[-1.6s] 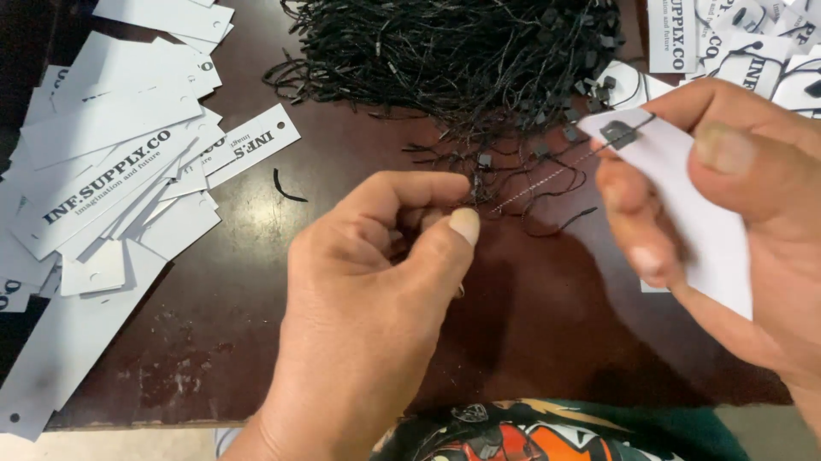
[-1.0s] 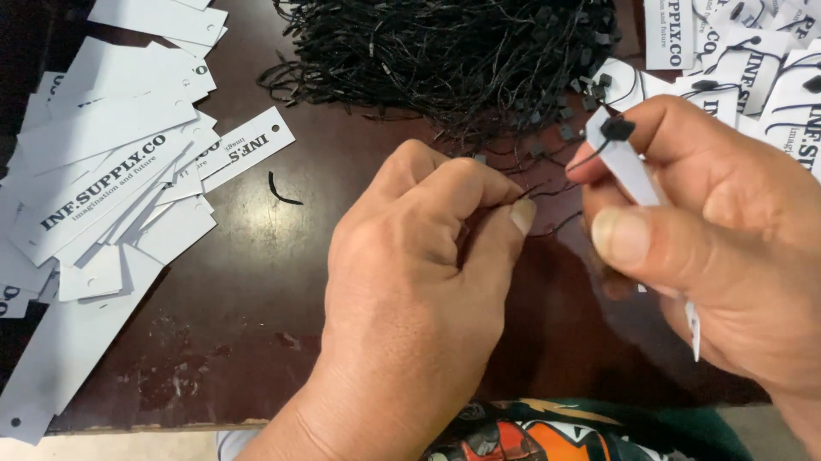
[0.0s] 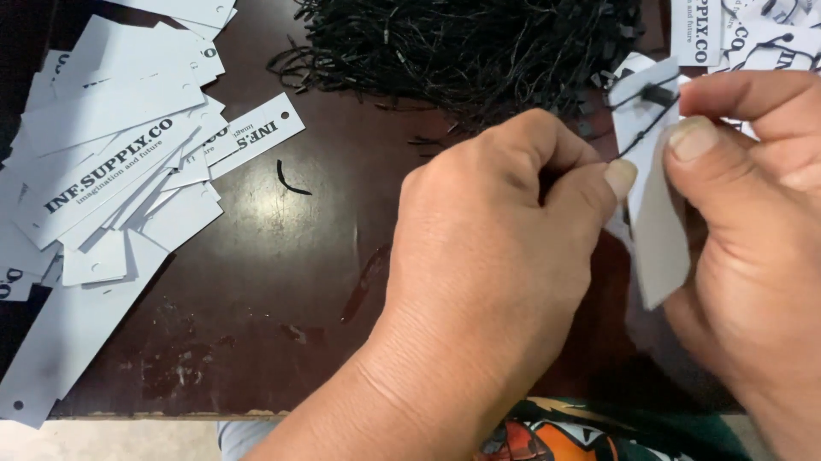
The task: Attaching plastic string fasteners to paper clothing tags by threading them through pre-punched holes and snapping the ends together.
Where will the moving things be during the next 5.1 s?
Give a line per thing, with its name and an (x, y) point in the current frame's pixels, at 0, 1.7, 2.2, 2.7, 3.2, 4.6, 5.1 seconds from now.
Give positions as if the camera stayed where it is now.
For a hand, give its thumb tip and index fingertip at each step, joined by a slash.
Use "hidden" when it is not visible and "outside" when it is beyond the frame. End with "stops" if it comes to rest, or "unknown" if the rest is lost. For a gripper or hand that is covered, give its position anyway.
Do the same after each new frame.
white paper clothing tag: (652, 179) (755, 178) stops
black string fastener: (655, 99) outside stops
heap of black string fasteners: (468, 41) (468, 41) (505, 28) (470, 41) (417, 52) (406, 60) (406, 60)
left hand: (613, 173)/(597, 208) (437, 122)/(433, 120) (527, 86)/outside (498, 125)/outside (431, 114)/(408, 3) (480, 279)/(437, 181) (392, 278)/(400, 170)

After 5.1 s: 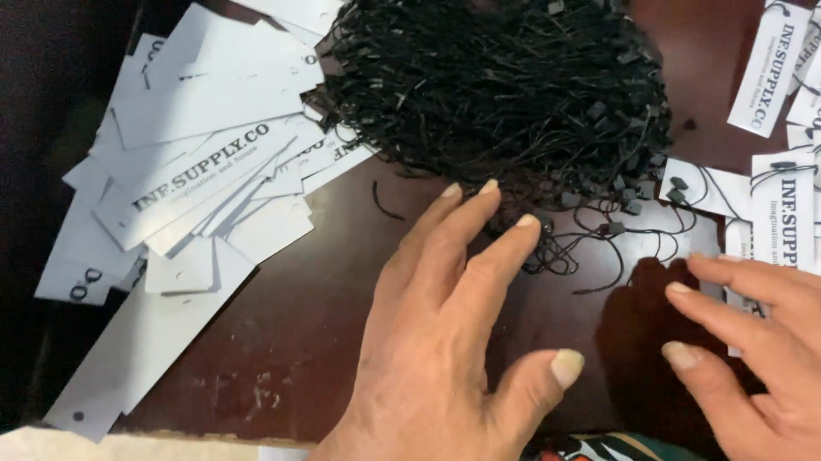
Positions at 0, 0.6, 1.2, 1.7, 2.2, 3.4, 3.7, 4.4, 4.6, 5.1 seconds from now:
black string fastener: hidden (686, 218) outside (687, 224) (541, 348) (580, 335) (569, 327) (588, 348) (590, 349) (636, 262)
white paper clothing tag: (209, 108) (209, 108) (209, 108) (209, 108) (209, 108) (209, 108) (246, 91) (317, 128) (508, 299) (634, 347)
left hand: (568, 353)/(528, 222) (576, 311)/(539, 225) (746, 254)/(719, 237) (555, 207)/(576, 206) (526, 338)/(522, 350) (360, 192)/(348, 164) (251, 98)/(217, 70) (311, 134)/(286, 159) (500, 289)/(496, 281) (656, 302)/(648, 262)
right hand: (677, 334)/(681, 278) (701, 129)/(709, 148) unknown

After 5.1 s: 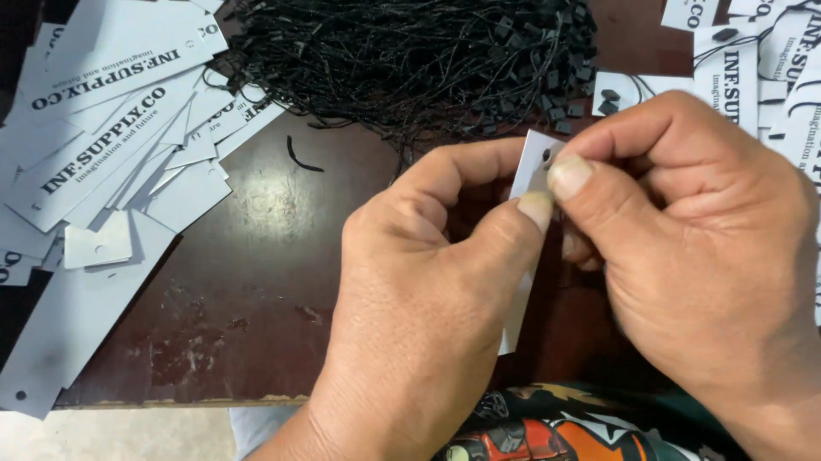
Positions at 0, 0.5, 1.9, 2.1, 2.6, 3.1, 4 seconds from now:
black string fastener: (554, 166) (573, 270) (354, 267) (677, 128) (693, 71) (730, 56) (599, 152)
white paper clothing tag: (526, 237) (544, 183) (692, 177) (730, 198) (783, 206) (792, 207) (703, 221)
left hand: (548, 189)/(552, 158) (551, 210)/(563, 140) (324, 233)/(320, 284) (341, 215)/(342, 254) (510, 269)/(507, 232) (548, 232)/(546, 251) (592, 187)/(615, 146)
right hand: (557, 157)/(571, 170) (581, 151)/(582, 159) (693, 104)/(703, 76) (707, 168)/(710, 89) (722, 86)/(647, 109) (770, 135)/(595, 125) (714, 136)/(586, 113)

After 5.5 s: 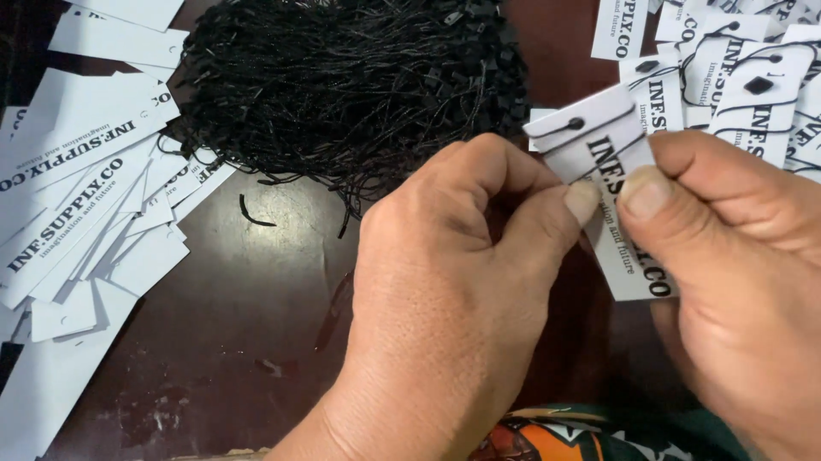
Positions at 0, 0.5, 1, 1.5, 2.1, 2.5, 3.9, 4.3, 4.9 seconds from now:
black string fastener: (577, 131) (496, 175) (521, 146) (653, 157) outside (804, 58) hidden hidden hidden
white paper clothing tag: (616, 199) (563, 230) (567, 217) (667, 139) (795, 137) (796, 137) hidden hidden hidden
black string fastener: hidden hidden hidden hidden hidden hidden (570, 204) (576, 197) (426, 174)
left hand: (576, 194)/(559, 222) (527, 219)/(525, 240) (517, 216)/(511, 240) (581, 197)/(560, 239) (398, 242)/(412, 221) (352, 263)/(355, 231) (506, 283)/(467, 157) (510, 231)/(515, 260) (400, 246)/(412, 210)
right hand: (624, 178)/(593, 183) (568, 223)/(540, 210) (591, 214)/(592, 186) (742, 242)/(679, 171) outside outside (620, 144)/(615, 181) (727, 122)/(708, 104) (496, 209)/(460, 145)

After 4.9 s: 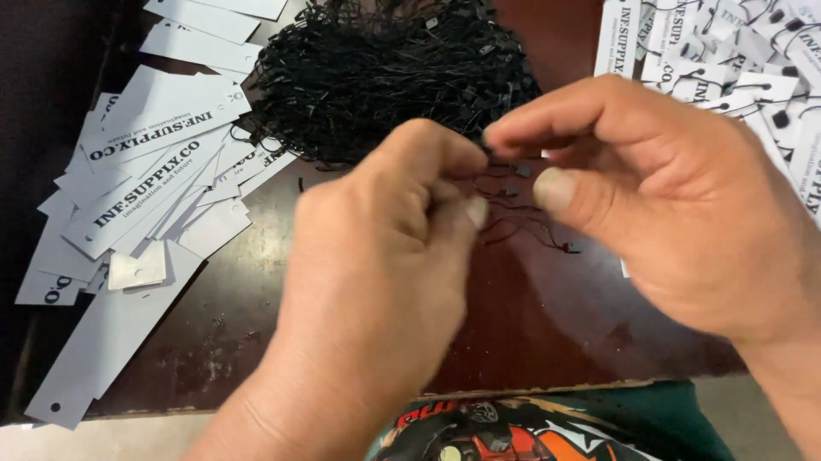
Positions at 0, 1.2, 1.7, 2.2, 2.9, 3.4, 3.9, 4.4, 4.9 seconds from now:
black string fastener: (488, 151) (440, 243) (451, 226) (471, 218) (497, 195) (468, 210) (430, 206) (555, 134) (550, 106)
white paper clothing tag: (167, 122) (192, 116) (201, 152) (445, 252) (459, 231) (484, 288) (467, 256) (626, 179) (603, 183)
left hand: (467, 201)/(479, 174) (168, 133)/(142, 113) (171, 155)/(157, 179) (437, 263)/(457, 210) (436, 285)/(476, 192) (459, 231)/(465, 224) (382, 222)/(379, 235) (348, 241)/(350, 244) (376, 237)/(380, 229)
right hand: (538, 181)/(509, 136) (450, 241)/(460, 256) (460, 228)/(466, 243) (479, 216)/(482, 219) (502, 205)/(508, 213) (485, 208)/(483, 218) (475, 205)/(457, 197) (588, 107)/(577, 115) (576, 107)/(539, 103)

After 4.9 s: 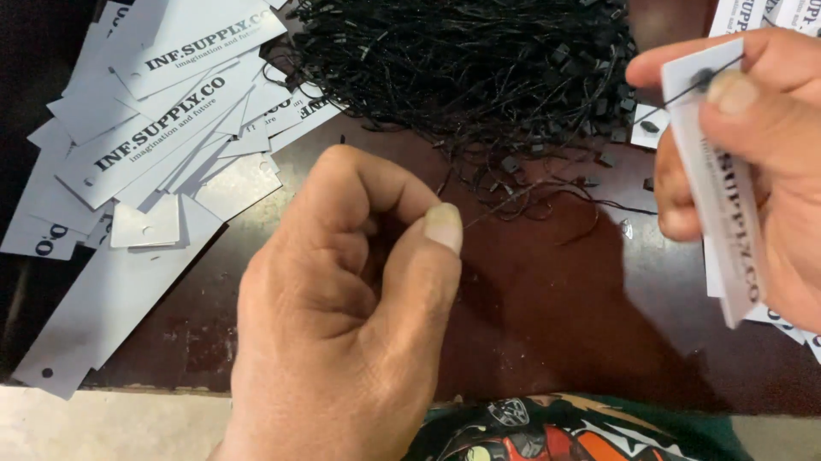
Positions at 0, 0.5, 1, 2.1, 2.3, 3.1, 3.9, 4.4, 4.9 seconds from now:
black string fastener: (702, 81) (710, 96) (724, 103) (663, 159) (621, 181) (665, 116) (660, 114) hidden hidden
white paper clothing tag: (718, 186) (730, 193) (715, 210) (640, 211) (634, 243) (672, 197) (665, 195) hidden hidden
left hand: (454, 227)/(456, 218) (529, 240)/(532, 229) (532, 231)/(536, 254) (586, 232)/(583, 247) (603, 229)/(575, 264) (610, 207)/(597, 231) (654, 173)/(627, 204) (522, 173)/(516, 190) (387, 174)/(386, 195)
right hand: (706, 87)/(645, 76) (742, 106)/(620, 70) (759, 104)/(603, 112) (683, 148)/(649, 180) (632, 173)/(643, 175) (689, 168)/(704, 130) (686, 155)/(681, 141) unknown

